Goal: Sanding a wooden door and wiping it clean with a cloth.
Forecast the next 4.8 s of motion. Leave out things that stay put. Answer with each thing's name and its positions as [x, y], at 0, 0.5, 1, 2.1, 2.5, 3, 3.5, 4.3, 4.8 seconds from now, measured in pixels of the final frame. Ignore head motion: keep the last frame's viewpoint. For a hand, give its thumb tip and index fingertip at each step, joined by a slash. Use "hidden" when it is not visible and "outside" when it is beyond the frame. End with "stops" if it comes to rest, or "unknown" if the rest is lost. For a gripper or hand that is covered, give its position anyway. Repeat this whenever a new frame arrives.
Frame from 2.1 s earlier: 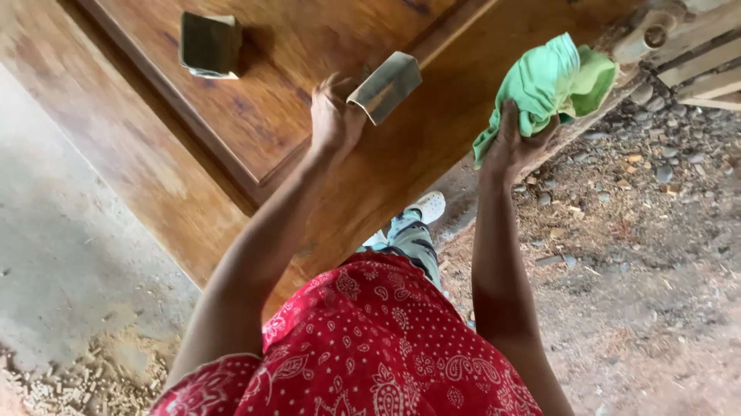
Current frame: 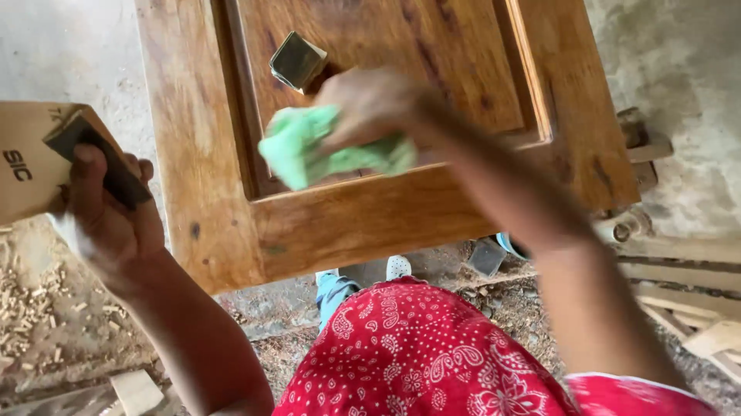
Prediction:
green cloth: [318, 148] [702, 90] [229, 214] [461, 139] [524, 22] [439, 0] stops
folded sandpaper sheet with dark pad: [58, 159] [63, 208] [59, 236] [47, 252] [53, 216] [62, 218] [153, 154] [178, 143] [219, 135]
left hand: [85, 153]/[69, 146] [112, 198]/[90, 189] [69, 232]/[47, 207] [57, 247]/[56, 220] [100, 212]/[96, 189] [110, 216]/[110, 205] [183, 165]/[181, 165] [208, 154]/[205, 153] [246, 153]/[238, 141]
right hand: [321, 157]/[342, 141] [609, 82]/[598, 69] [270, 211]/[255, 192] [479, 138]/[482, 118] [549, 21]/outside [403, 140]/[405, 74] [409, 142]/[406, 110] [418, 150]/[417, 88] [416, 149]/[416, 88]

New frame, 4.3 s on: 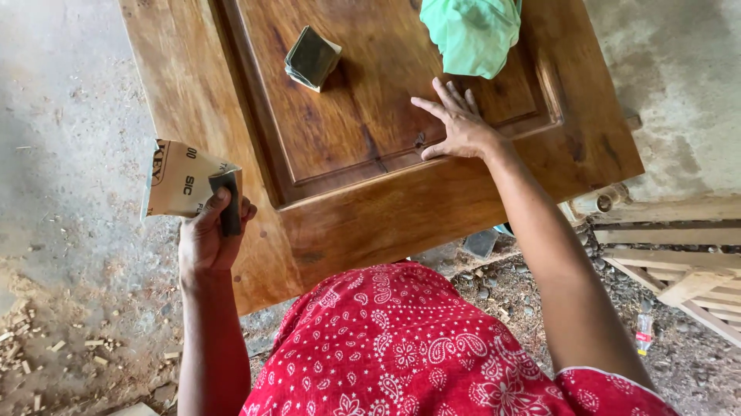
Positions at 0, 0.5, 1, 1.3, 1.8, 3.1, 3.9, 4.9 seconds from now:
folded sandpaper sheet with dark pad: [192, 184] [231, 170] [262, 166] [388, 148] [460, 168] [456, 153] [480, 146] [440, 142]
left hand: [225, 191]/[220, 191] [261, 185]/[250, 173] [296, 181]/[284, 180] [403, 172]/[392, 163] [440, 170]/[441, 166] [461, 143]/[453, 164] [471, 131]/[478, 158] [423, 201]/[418, 192]
right hand: [422, 160]/[414, 100] [419, 159]/[414, 100] [439, 157]/[431, 100] [511, 160]/[532, 126] [548, 182]/[573, 166] [490, 177]/[483, 159] [489, 198]/[479, 185] [452, 170]/[458, 161]

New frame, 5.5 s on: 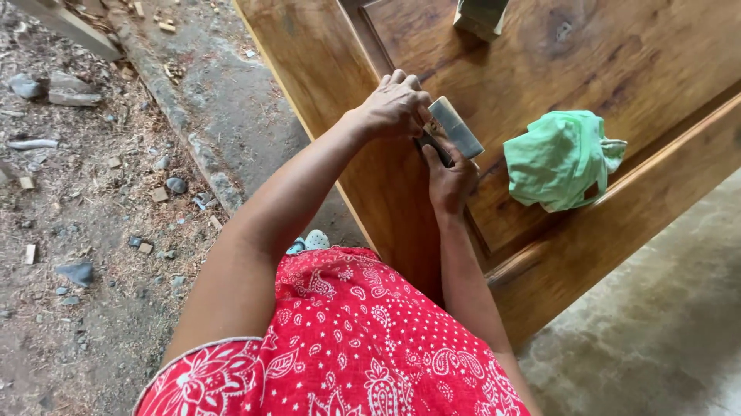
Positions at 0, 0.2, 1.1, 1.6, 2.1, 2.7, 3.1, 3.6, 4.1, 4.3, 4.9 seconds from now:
folded sandpaper sheet with dark pad: [450, 132] [449, 129] [432, 141] [446, 146] [449, 140] [459, 160] [464, 166] [459, 163] [455, 189] [446, 200] [463, 201]
left hand: [415, 135]/[424, 116] [415, 141]/[422, 123] [410, 124]/[425, 115] [364, 62]/[351, 42] [364, 51]/[356, 44] [368, 49]/[354, 36] [369, 48]/[354, 40] [368, 49]/[355, 39] [365, 54]/[353, 49] [354, 68]/[350, 63] [357, 91]/[357, 80]
right hand: [427, 149]/[438, 140] [427, 151]/[441, 138] [427, 151]/[429, 154] [428, 156]/[443, 169] [434, 143]/[446, 158] [441, 161]/[457, 176] [446, 164]/[462, 178] [442, 162]/[459, 174] [449, 193]/[455, 190] [439, 188]/[439, 177] [453, 207]/[468, 182]

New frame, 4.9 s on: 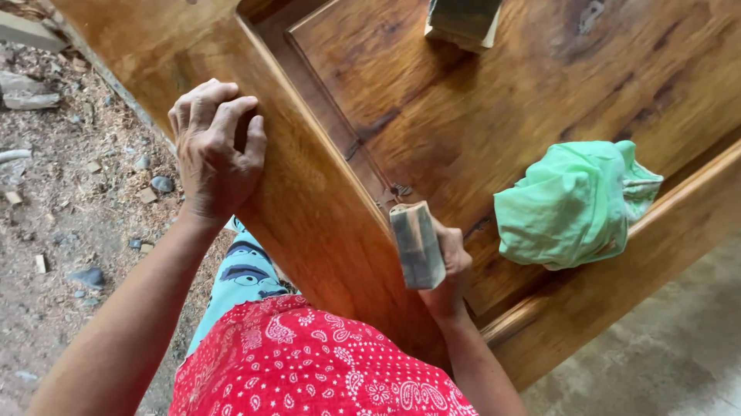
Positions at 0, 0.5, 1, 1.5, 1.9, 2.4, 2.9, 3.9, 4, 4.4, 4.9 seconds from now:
folded sandpaper sheet with dark pad: [416, 244] [416, 199] [404, 194] [411, 196] [399, 187] [420, 204] [414, 190] [415, 187] [414, 184] stops
left hand: [259, 116]/[254, 104] [253, 100]/[250, 91] [255, 74]/[251, 74] [254, 71]/[249, 69] [254, 69]/[252, 69] [263, 70]/[258, 69] [263, 69]/[255, 67] [268, 66]/[260, 64] [270, 64]/[260, 63] [273, 64]/[261, 59] [277, 63]/[261, 29]
right hand: [404, 250]/[421, 221] [399, 210]/[411, 216] [383, 207]/[398, 203] [392, 199]/[403, 197] [389, 191]/[394, 186] [400, 199]/[419, 203] [399, 192]/[415, 197] [398, 189]/[413, 196] [400, 189]/[413, 198] [406, 186]/[410, 187] [412, 191]/[416, 185]

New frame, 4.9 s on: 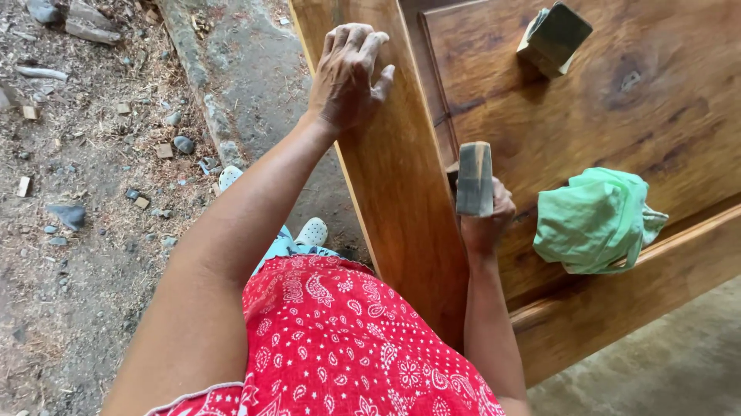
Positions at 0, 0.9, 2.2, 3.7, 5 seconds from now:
folded sandpaper sheet with dark pad: [472, 179] [472, 180] [473, 194] [471, 197] [471, 172]
right hand: [468, 190]/[473, 184] [459, 185]/[472, 191] [460, 193]/[470, 199] [458, 200]/[470, 197] [467, 187]/[473, 182]

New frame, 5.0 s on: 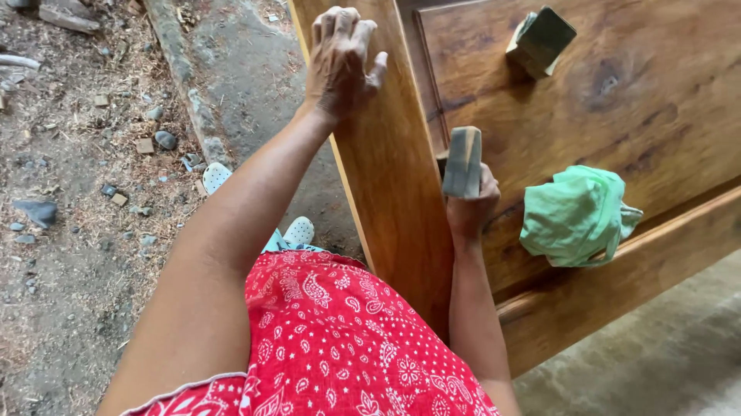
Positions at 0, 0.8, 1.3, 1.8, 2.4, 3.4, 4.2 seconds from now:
folded sandpaper sheet with dark pad: [461, 163] [459, 170] [462, 184] [463, 164] [466, 176] [460, 177] [457, 169]
left hand: [379, 50]/[369, 27] [376, 52]/[365, 28] [375, 58]/[363, 35] [374, 50]/[361, 25] [366, 58]/[353, 31] [366, 57]/[353, 30] [362, 54]/[355, 39]
right hand: [458, 178]/[463, 172] [454, 183]/[460, 176] [458, 193]/[466, 183] [457, 179]/[468, 169] [462, 188]/[471, 178] [457, 186]/[463, 178] [454, 183]/[460, 176]

